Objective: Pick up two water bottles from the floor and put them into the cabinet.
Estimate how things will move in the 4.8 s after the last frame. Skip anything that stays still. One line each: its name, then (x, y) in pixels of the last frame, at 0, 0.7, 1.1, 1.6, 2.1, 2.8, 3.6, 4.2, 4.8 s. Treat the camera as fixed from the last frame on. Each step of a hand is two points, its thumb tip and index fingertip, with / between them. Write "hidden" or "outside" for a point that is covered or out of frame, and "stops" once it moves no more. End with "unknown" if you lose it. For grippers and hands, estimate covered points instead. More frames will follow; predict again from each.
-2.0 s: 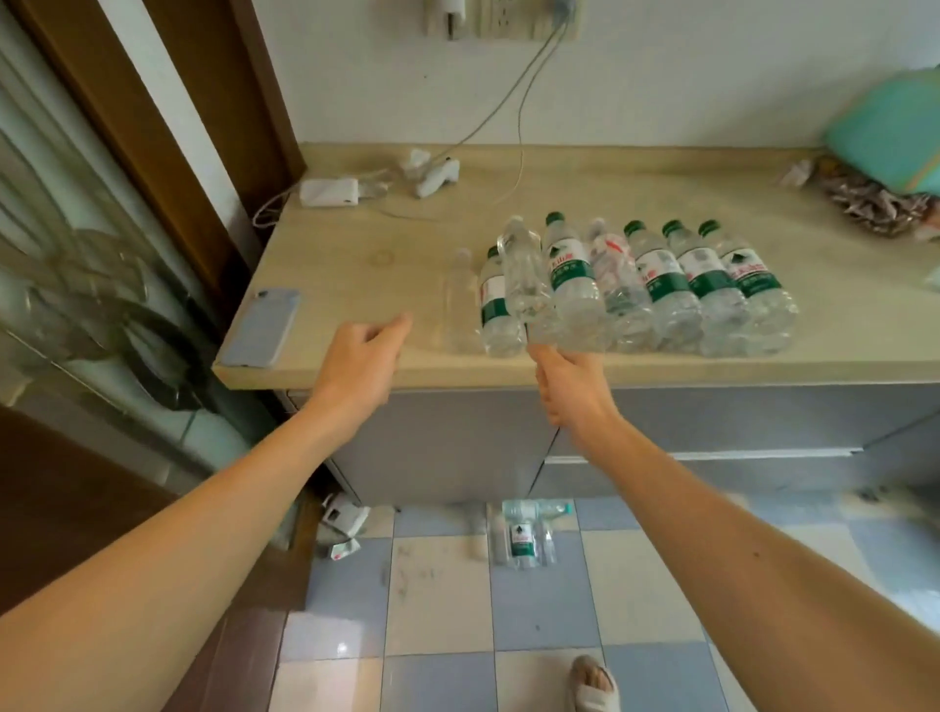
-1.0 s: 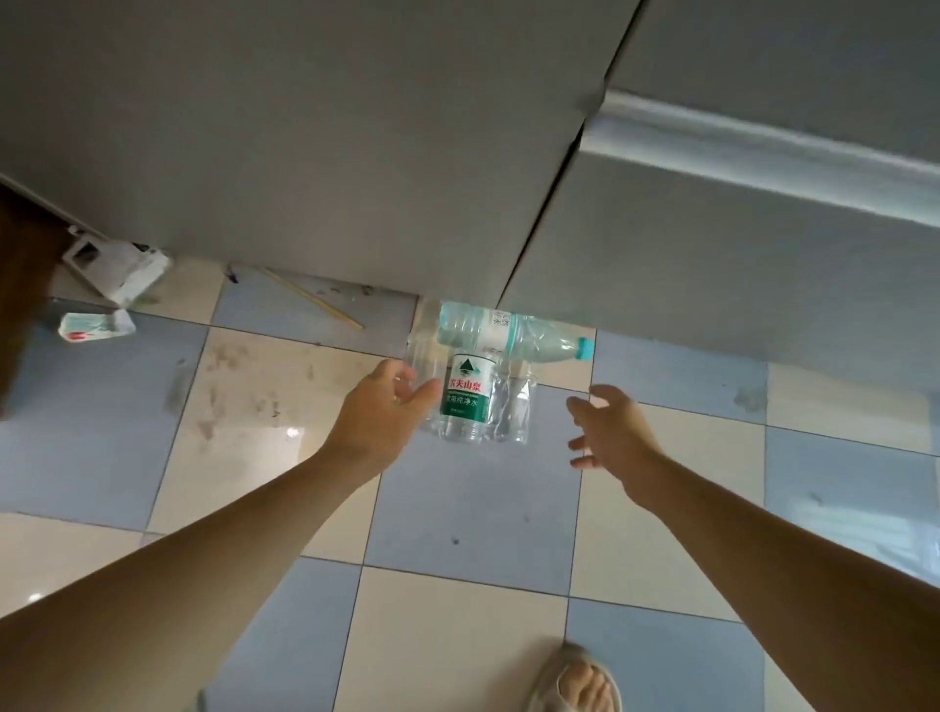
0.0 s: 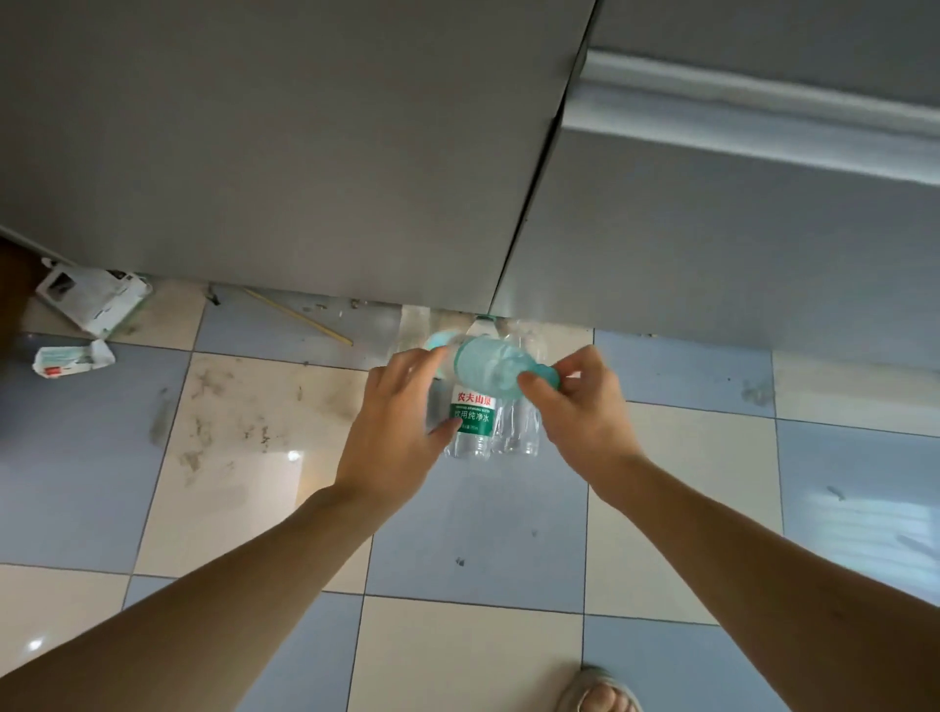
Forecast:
teal-capped water bottle: (492, 366) (387, 455) (393, 467) (399, 469) (402, 494) (394, 523) hidden hidden hidden
faceted clear bottle with white cap: (521, 415) (521, 415) (521, 415) (508, 429) (535, 520) (499, 557) hidden hidden hidden
left hand: (457, 416)/(446, 347) (419, 483)/(383, 432) (428, 486)/(386, 452) (429, 482)/(386, 450) (435, 508)/(387, 462) (429, 534)/(393, 483) unknown
right hand: (524, 373)/(549, 379) (509, 397)/(507, 409) (518, 370)/(548, 349) (512, 388)/(551, 361) (522, 508)/(552, 457) (492, 534)/(515, 496) unknown

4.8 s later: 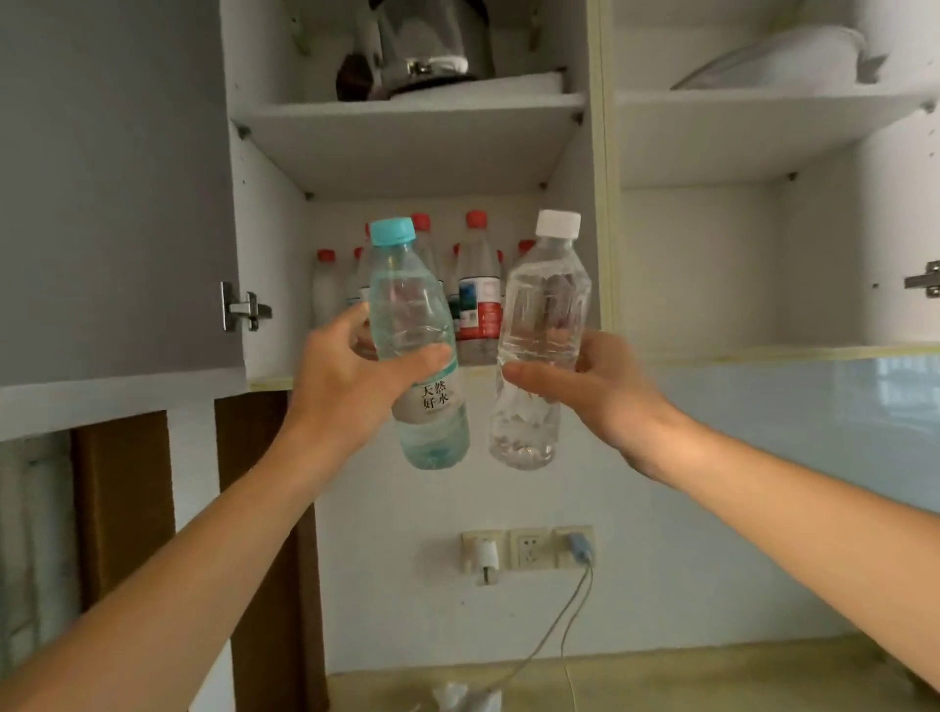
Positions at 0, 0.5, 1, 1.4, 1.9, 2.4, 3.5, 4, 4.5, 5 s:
teal-capped water bottle: (417, 349) (421, 265) (450, 291) (466, 293) (478, 295) (475, 293) hidden hidden hidden hidden
faceted clear bottle with white cap: (539, 342) (521, 247) (525, 283) (525, 289) (527, 292) (524, 289) hidden hidden hidden hidden
left hand: (443, 344)/(425, 313) (442, 248)/(425, 241) (478, 312)/(450, 279) (495, 317)/(453, 277) (502, 314)/(456, 281) (491, 308)/(466, 296) outside outside outside outside
right hand: (509, 364)/(509, 342) (498, 253)/(510, 251) (504, 297)/(519, 295) (507, 313)/(519, 303) (508, 314)/(525, 302) (532, 326)/(540, 314) outside outside outside outside

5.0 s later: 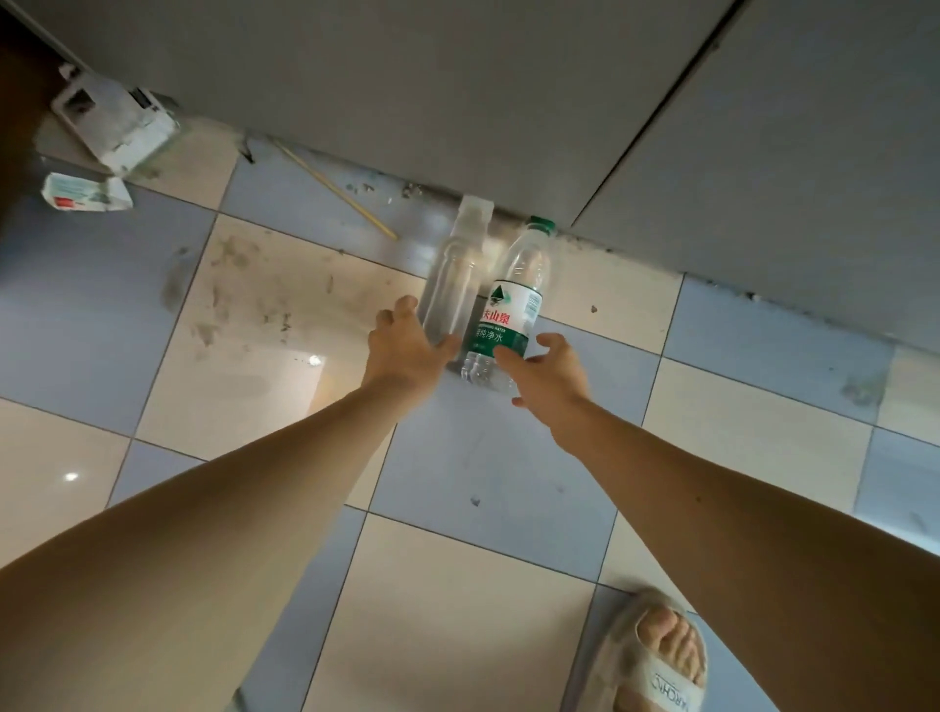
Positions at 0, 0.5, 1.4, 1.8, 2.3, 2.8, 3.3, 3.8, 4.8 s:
smooth clear bottle with wide white cap: (454, 276) (449, 388) (442, 428) (423, 294) (419, 351) (419, 356) (372, 370) hidden hidden
green-capped, green-label water bottle: (510, 305) (503, 397) (501, 430) (532, 319) (523, 382) (519, 379) (581, 395) hidden hidden
left hand: (457, 333)/(413, 299) (462, 461)/(427, 425) (477, 402)/(454, 361) (453, 308)/(410, 254) (450, 374)/(422, 319) (452, 377)/(407, 319) (432, 405)/(364, 318) unknown
right hand: (499, 350)/(536, 336) (482, 452)/(509, 424) (482, 397)/(516, 366) (506, 330)/(551, 279) (498, 410)/(540, 346) (482, 396)/(525, 350) (491, 427)/(548, 371) unknown

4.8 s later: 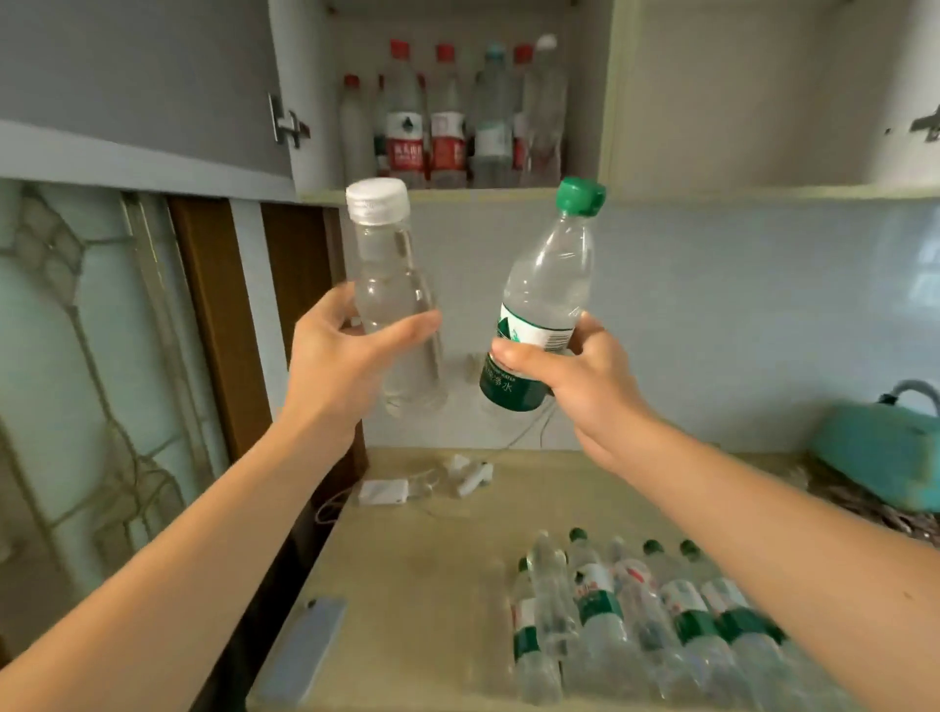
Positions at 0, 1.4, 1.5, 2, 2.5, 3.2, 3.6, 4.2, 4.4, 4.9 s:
smooth clear bottle with wide white cap: (397, 301) (452, 112) (452, 114) (463, 120) (485, 121) stops
green-capped, green-label water bottle: (540, 301) (530, 103) (526, 107) (529, 114) (532, 115) (521, 110) stops
red-capped, red-label water bottle: (404, 117) (404, 117) (404, 117) (404, 117) (404, 117) (404, 120) (400, 119) (363, 123) (351, 123) (351, 122)
red-capped, red-label water bottle: (448, 119) (448, 119) (448, 119) (448, 119) (448, 119) (448, 119) (448, 119) (408, 118) (396, 106) (395, 120)
left hand: (435, 319)/(406, 287) (478, 105)/(460, 105) (479, 127)/(463, 114) (485, 154)/(462, 127) (508, 152)/(478, 126) (425, 150)/(383, 100) (415, 151)/(396, 116) (382, 149)/(370, 126) (363, 155)/(344, 129) (364, 157)/(361, 76)
right hand: (495, 352)/(519, 320) (504, 111)/(530, 98) (504, 113)/(532, 99) (510, 144)/(538, 107) (512, 148)/(545, 113) (414, 83)/(433, 17) (418, 67)/outside (391, 131)/(410, 115) (377, 109)/(400, 103) (377, 148)/(399, 135)

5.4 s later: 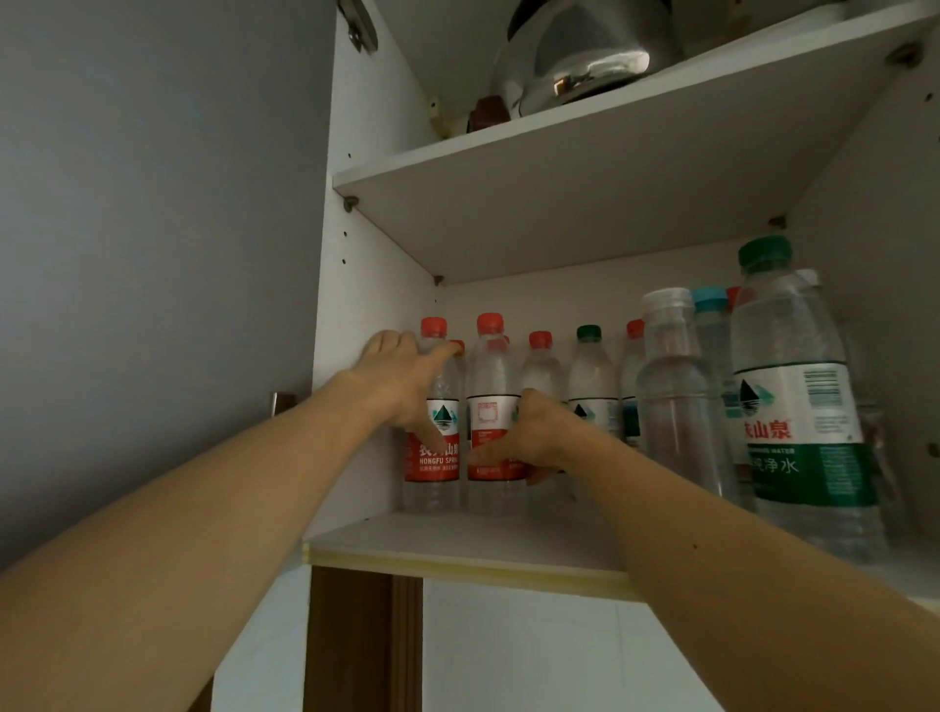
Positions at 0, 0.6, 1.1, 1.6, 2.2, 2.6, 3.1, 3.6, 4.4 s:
smooth clear bottle with wide white cap: (681, 411) (681, 411) (681, 411) (681, 411) (681, 411) (687, 414) (643, 416) (540, 422) (524, 425)
green-capped, green-label water bottle: (801, 404) (801, 404) (801, 404) (801, 404) (801, 404) (797, 393) (742, 394) (603, 407) (581, 410)
red-capped, red-label water bottle: (495, 415) (479, 416) (474, 417) stops
left hand: (446, 447)/(454, 338) (443, 446)/(440, 336) (434, 443)/(435, 332) (428, 427)/(429, 342) (557, 298)/(552, 254) (754, 409)/(640, 315) (691, 414)/(633, 360) (577, 425)/(547, 382) (547, 464)/(506, 368)
right hand: (466, 458)/(501, 421) (452, 457)/(482, 430) (462, 469)/(477, 436) (459, 473)/(479, 432) (625, 351)/(620, 271) (784, 439)/(826, 316) (720, 448)/(761, 369) (591, 453)/(616, 409) (571, 454)/(594, 426)

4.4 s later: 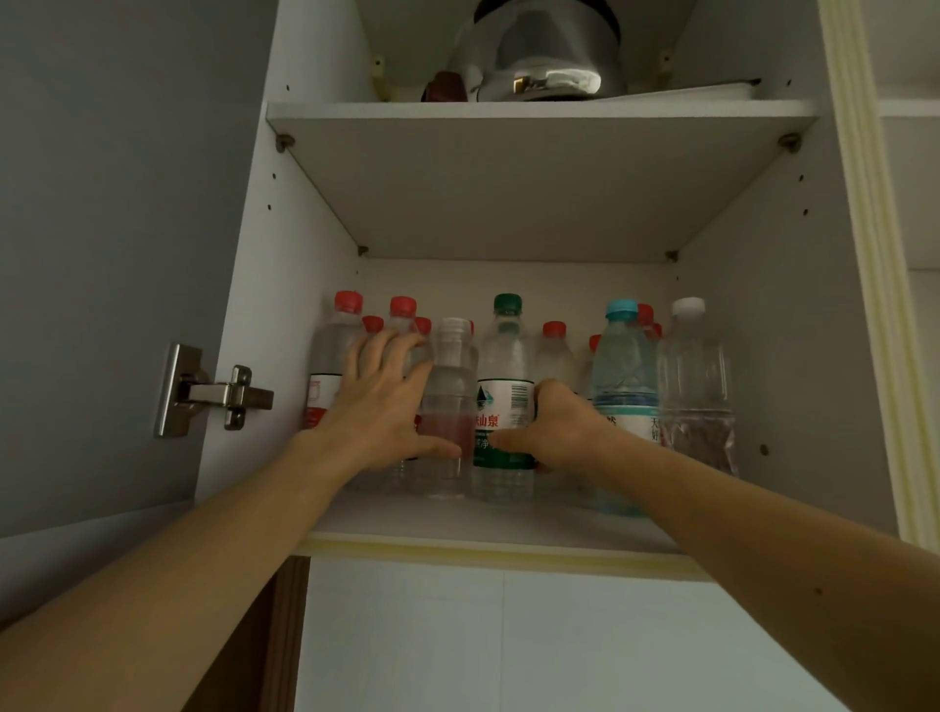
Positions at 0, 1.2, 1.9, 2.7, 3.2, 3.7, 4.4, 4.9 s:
teal-capped water bottle: (624, 404) (624, 404) (629, 406) (580, 405) (571, 400) (568, 391) stops
faceted clear bottle with white cap: (695, 399) (695, 399) (704, 400) (646, 405) (633, 407) stops
red-capped, red-label water bottle: (649, 360) (649, 360) (649, 360) (649, 360) (649, 360) (676, 401) (717, 395) (756, 398)
left hand: (466, 450)/(432, 352) (457, 429)/(437, 355) (667, 410)/(591, 334) (607, 418)/(570, 317) (650, 442)/(624, 321) (655, 462)/(644, 337) (658, 463)/(640, 334) (647, 478)/(640, 338)
right hand: (490, 441)/(514, 416) (503, 408)/(516, 374) (673, 418)/(703, 366) (619, 433)/(640, 384) (685, 338)/(683, 316) (643, 299)/(638, 316) (679, 275)/(674, 291) (711, 417)/(715, 293)

